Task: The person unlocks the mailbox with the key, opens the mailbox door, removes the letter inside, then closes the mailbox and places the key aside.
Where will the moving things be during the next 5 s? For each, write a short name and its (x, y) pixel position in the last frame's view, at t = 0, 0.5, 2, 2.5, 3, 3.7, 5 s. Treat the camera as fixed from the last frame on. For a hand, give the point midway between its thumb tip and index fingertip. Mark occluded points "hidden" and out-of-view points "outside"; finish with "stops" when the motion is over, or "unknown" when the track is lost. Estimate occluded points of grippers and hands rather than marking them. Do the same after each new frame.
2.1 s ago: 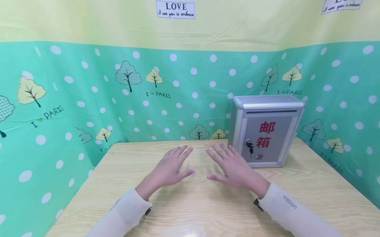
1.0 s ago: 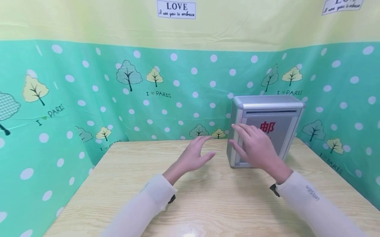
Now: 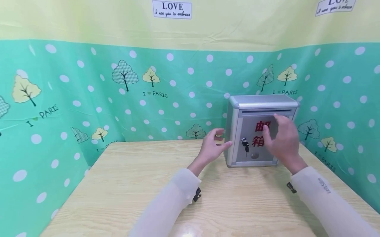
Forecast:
silver mailbox with red characters: (261, 131) (261, 131) (260, 129) (251, 122) (234, 119) (213, 123) (201, 130)
left hand: (227, 136) (231, 137) (229, 132) (219, 125) (202, 123) (183, 128) (173, 133)
right hand: (270, 120) (290, 115) (290, 121) (279, 115) (261, 112) (237, 116) (223, 121)

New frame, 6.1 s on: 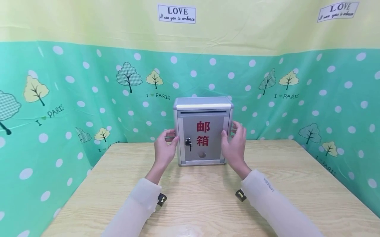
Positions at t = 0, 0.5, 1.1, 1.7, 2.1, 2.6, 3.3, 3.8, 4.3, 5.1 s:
right hand: (226, 126) (205, 131) (191, 137) (183, 144) (183, 145) (183, 146) (182, 146) (182, 145) stops

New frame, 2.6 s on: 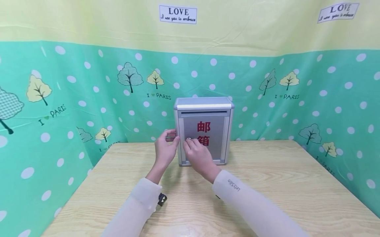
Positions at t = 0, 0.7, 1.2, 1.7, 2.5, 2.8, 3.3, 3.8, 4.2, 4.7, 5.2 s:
bunch of black-headed keys: hidden hidden hidden (190, 144) (192, 144) (192, 144) (193, 145) (194, 146) (195, 148) (193, 150) (195, 154)
right hand: (184, 146) (182, 146) (183, 145) (184, 144) (184, 143) (185, 143) (185, 144) (185, 145) (187, 147) (189, 152) (193, 156)

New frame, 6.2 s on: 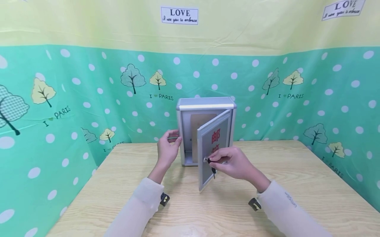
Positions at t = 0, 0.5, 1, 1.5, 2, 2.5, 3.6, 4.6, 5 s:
bunch of black-headed keys: (211, 166) (221, 169) (228, 171) (236, 171) (244, 172) (250, 171) stops
brown paper envelope: (195, 135) (195, 135) (195, 135) (195, 135) (195, 135) (195, 135) (195, 135) (208, 136) (207, 136)
left hand: (178, 135) (177, 135) (178, 135) (177, 135) (177, 135) (177, 135) (198, 141) (196, 134) (196, 134)
right hand: (209, 165) (218, 169) (226, 170) (233, 170) (240, 169) (246, 169) stops

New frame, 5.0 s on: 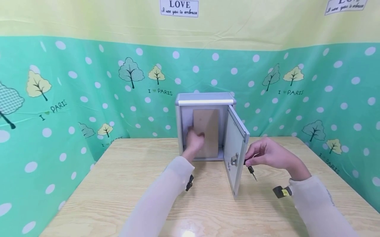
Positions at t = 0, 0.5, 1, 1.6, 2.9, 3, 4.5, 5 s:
brown paper envelope: (206, 133) (207, 133) (211, 133) (211, 135) (187, 136) (183, 135) (156, 136) (159, 143)
left hand: (195, 130) (197, 130) (204, 132) (205, 135) (179, 137) (176, 136) (149, 133) (150, 139)

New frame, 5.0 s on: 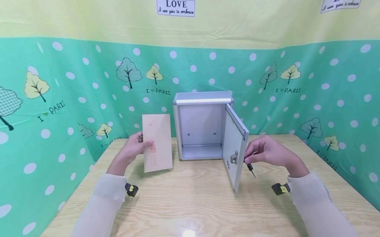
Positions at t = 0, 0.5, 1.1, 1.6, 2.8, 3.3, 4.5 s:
brown paper envelope: (157, 143) (160, 148) (159, 153) (157, 158) (156, 163) (157, 167) (157, 167)
left hand: (149, 139) (151, 144) (152, 147) (151, 150) (145, 155) (144, 156) (156, 138)

